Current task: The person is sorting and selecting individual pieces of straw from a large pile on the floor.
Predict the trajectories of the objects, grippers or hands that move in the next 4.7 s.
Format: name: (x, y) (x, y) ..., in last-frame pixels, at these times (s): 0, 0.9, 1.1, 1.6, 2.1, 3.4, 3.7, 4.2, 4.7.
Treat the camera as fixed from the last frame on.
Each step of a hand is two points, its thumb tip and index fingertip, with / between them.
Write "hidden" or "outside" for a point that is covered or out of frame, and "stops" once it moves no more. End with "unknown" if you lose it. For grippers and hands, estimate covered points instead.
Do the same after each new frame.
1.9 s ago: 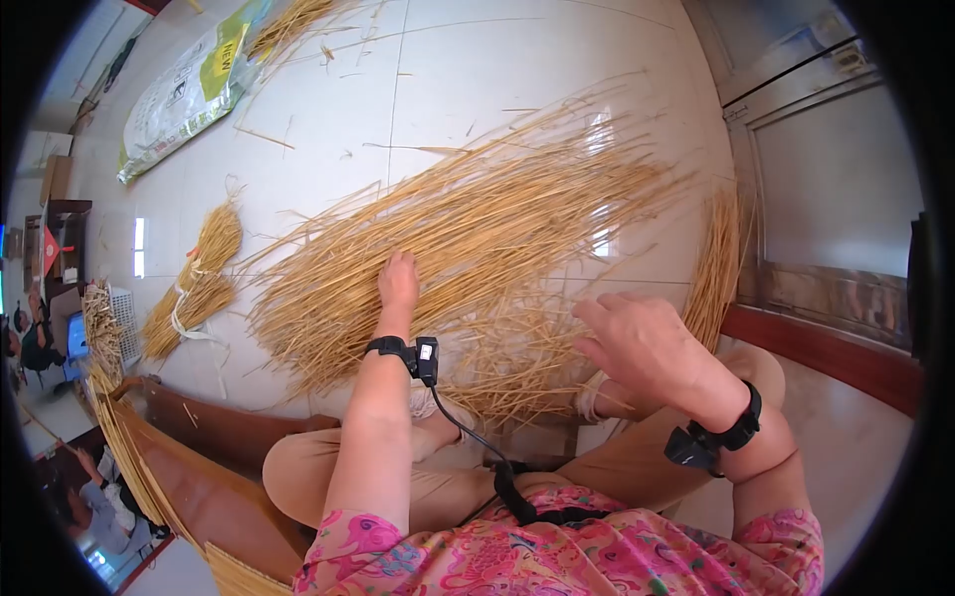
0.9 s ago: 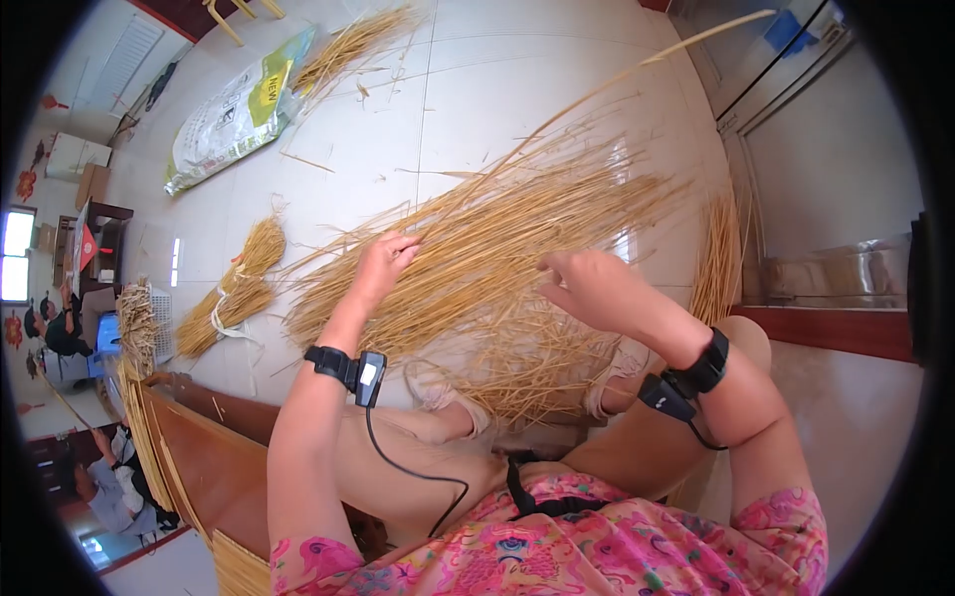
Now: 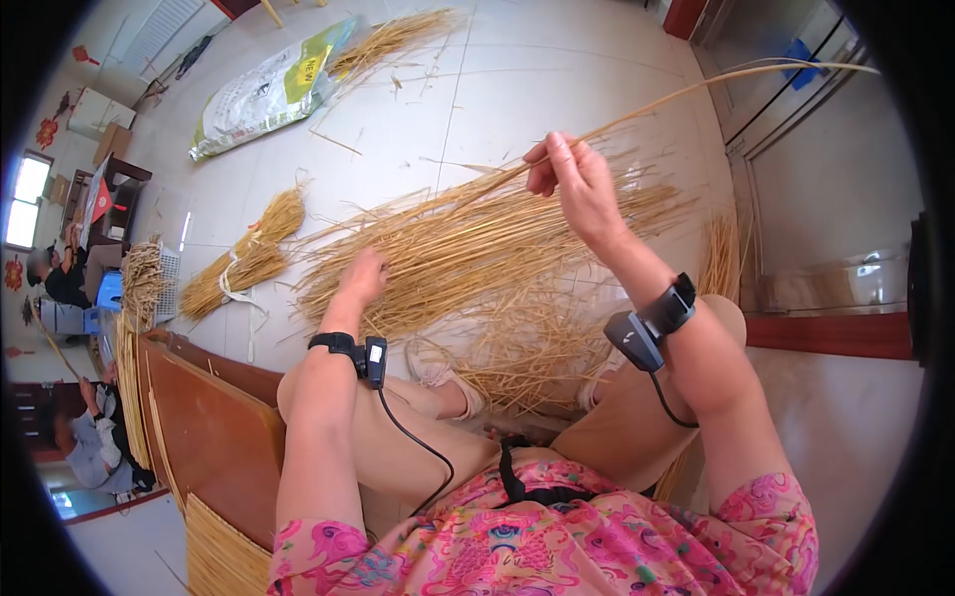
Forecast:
long straw stalk: (619, 121) (717, 148) (709, 152) (671, 159) (663, 167) (679, 145) (677, 164) (666, 159) (666, 177)
left hand: (382, 273)/(382, 268) (486, 227)/(486, 196) (512, 241)/(510, 226) (541, 240)/(543, 235) (522, 209)/(525, 217) (497, 229)/(505, 223) (509, 220)/(513, 193) (515, 221)/(518, 215) (527, 208)/(530, 210)
right hand: (550, 136)/(531, 163) (745, 123)/(723, 141) (729, 130)/(711, 149) (571, 209)/(573, 217) (586, 198)/(586, 209) (628, 158)/(627, 168) (628, 162)/(618, 177) (626, 165)/(614, 173) (582, 194)/(572, 206)

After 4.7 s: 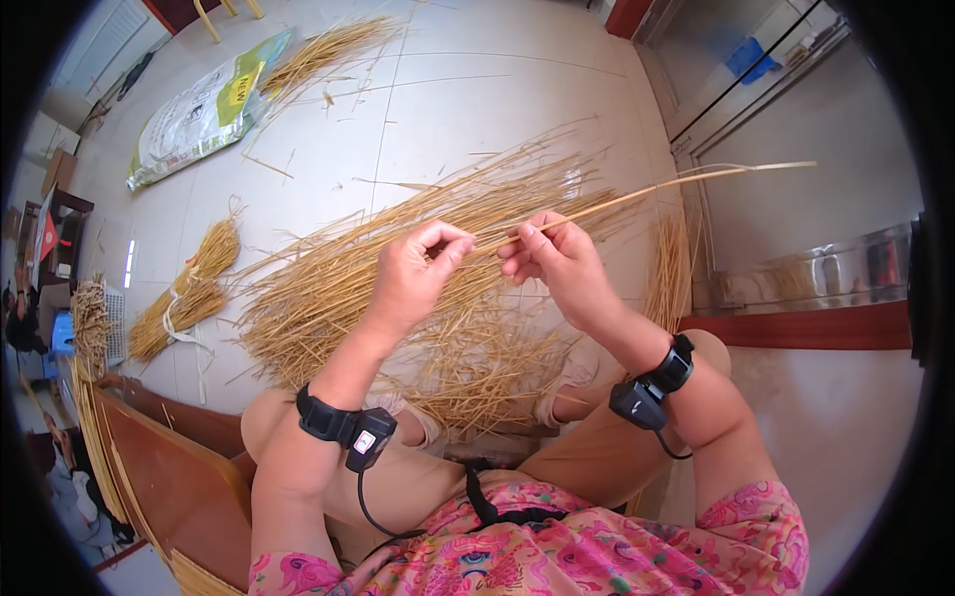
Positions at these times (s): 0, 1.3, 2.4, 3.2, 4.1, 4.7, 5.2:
long straw stalk: (619, 200) (648, 172) (566, 218) (556, 207) (575, 161) (589, 173) (590, 168)
left hand: (465, 244)/(468, 244) (423, 251)/(423, 240) (489, 258)/(491, 237) (412, 214)/(412, 218) (401, 235)/(398, 220) (444, 241)/(447, 240) (416, 211)/(423, 210)
right hand: (526, 224)/(515, 237) (576, 184)/(565, 193) (527, 230)/(513, 235) (565, 196)/(550, 207) (675, 144)/(659, 146) (571, 175)/(560, 187) (590, 164)/(576, 170)

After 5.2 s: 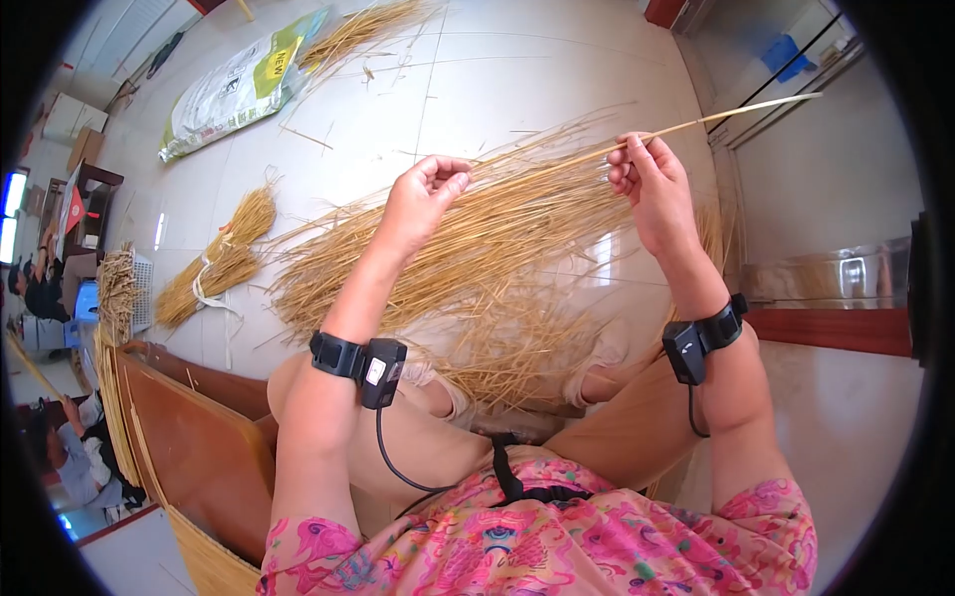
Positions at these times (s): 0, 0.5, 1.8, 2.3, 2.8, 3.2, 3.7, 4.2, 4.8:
long straw stalk: (634, 140) (638, 139) (630, 149) (759, 117) (834, 132) (828, 204) hidden hidden hidden
left hand: (463, 173)/(470, 173) (471, 198)/(477, 203) (477, 196)/(478, 194) (449, 186)/(454, 178) (491, 198)/(491, 187) (495, 203)/(496, 192) (480, 210)/(481, 201) (484, 173)/(479, 150) (456, 196)/(454, 188)
right hand: (635, 137)/(621, 142) (671, 125)/(657, 128) (609, 153)/(596, 161) (832, 131)/(815, 122) (837, 129)/(828, 129) (830, 195)/(834, 209) (717, 392)/(723, 381) (527, 312)/(531, 304) (522, 239)/(524, 235)

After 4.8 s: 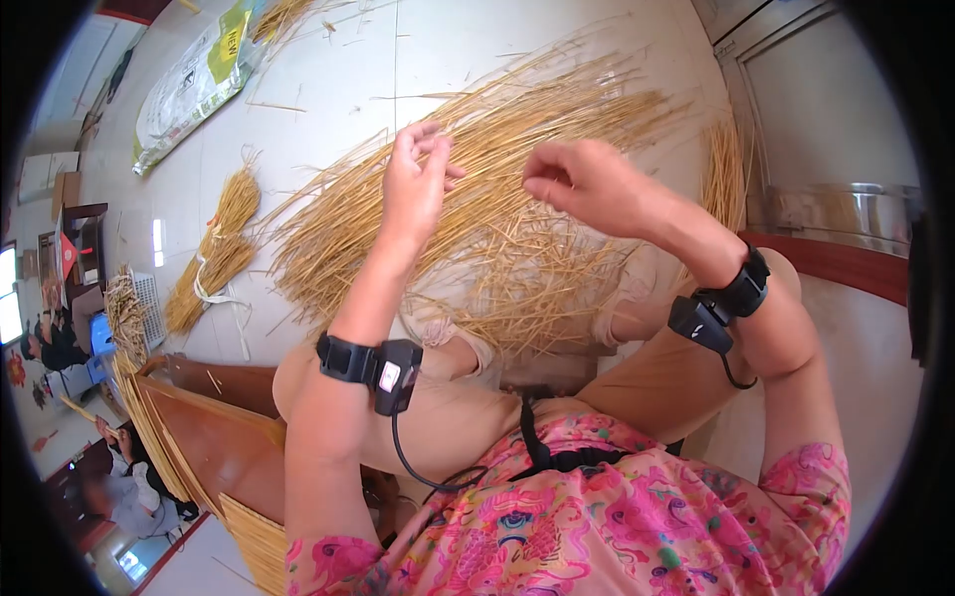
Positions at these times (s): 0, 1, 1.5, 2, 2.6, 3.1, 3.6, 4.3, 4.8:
long straw stalk: hidden hidden hidden (558, 78) (518, 94) (517, 91) (520, 93) (534, 105) (537, 126)
left hand: (445, 141)/(441, 131) (402, 223)/(399, 217) (421, 208)/(421, 205) (387, 183)/(385, 176) (418, 150)/(414, 144) (446, 136)/(442, 135) (456, 136)/(453, 135) (465, 134)/(470, 131) (472, 171)/(473, 170)
right hand: (533, 184)/(534, 177) (569, 164)/(577, 163) (562, 164)/(567, 159) (550, 175)/(559, 172) (505, 240)/(508, 230) (406, 339)/(430, 323) (412, 346)/(435, 298) (418, 354)/(434, 299) (503, 126)/(490, 151)

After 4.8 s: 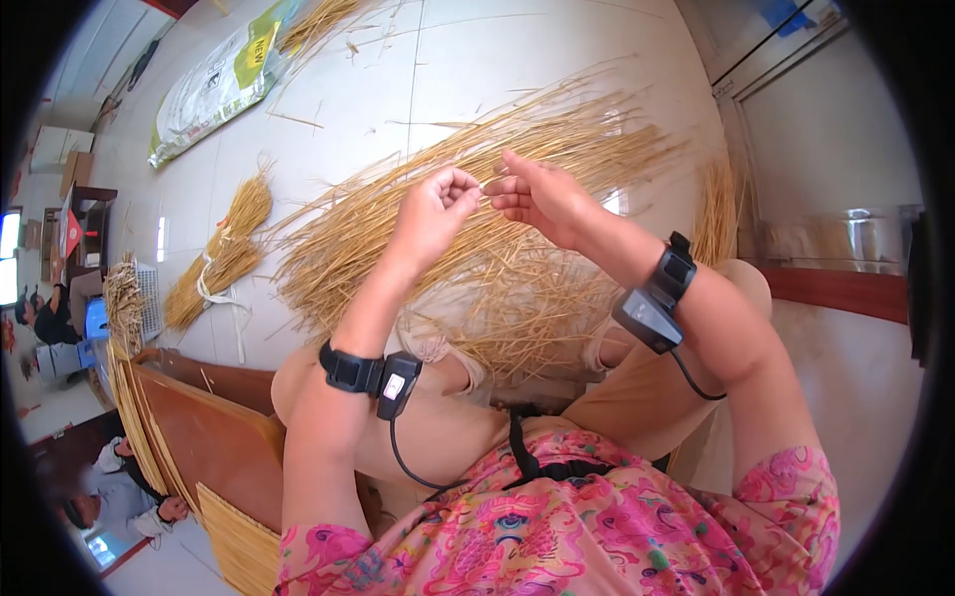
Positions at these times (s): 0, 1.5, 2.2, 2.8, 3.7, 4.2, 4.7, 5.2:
long straw stalk: (537, 155) (568, 128) (570, 135) (595, 118) (609, 120) (625, 111) (621, 114) (604, 106)
left hand: (477, 192)/(478, 191) (497, 180)/(495, 174) (466, 164)/(467, 170) (395, 203)/(392, 202) (510, 206)/(515, 205) (453, 240)/(446, 242) (468, 177)/(468, 152) (415, 228)/(409, 232)
right hand: (507, 154)/(494, 175) (542, 144)/(531, 154) (565, 133)/(550, 142) (662, 88)/(643, 98) (577, 138)/(572, 151) (608, 114)/(602, 130) (587, 126)/(580, 137) (610, 95)/(603, 105)

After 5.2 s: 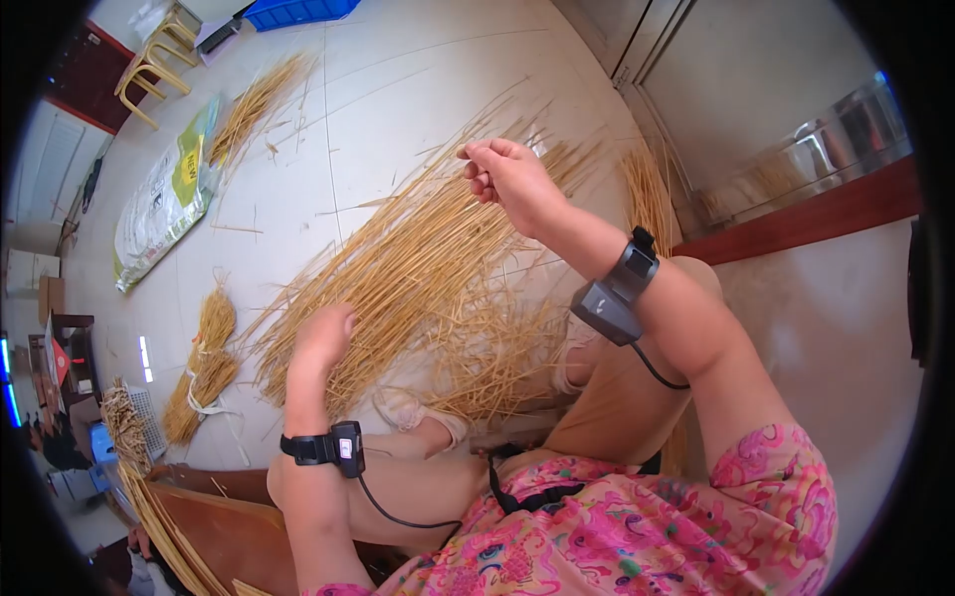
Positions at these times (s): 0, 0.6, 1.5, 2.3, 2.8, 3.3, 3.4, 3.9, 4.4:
long straw stalk: (466, 161) (459, 201) (427, 225) (431, 221) (447, 205) (455, 218) (451, 242) (462, 147) (434, 155)
left hand: (349, 316)/(346, 321) (319, 337)/(321, 327) (399, 298)/(393, 267) (328, 264)/(334, 265) (222, 280)/(228, 275) (350, 278)/(347, 251) (376, 283)/(370, 245) (337, 312)/(354, 307) (353, 252)/(331, 206)
right hand: (467, 149)/(465, 160) (448, 181)/(443, 193) (430, 214)/(422, 225) (415, 235)/(410, 242) (454, 196)/(449, 206) (426, 242)/(429, 256) (420, 285)/(423, 295) (459, 154)/(455, 165) (447, 152)/(426, 157)

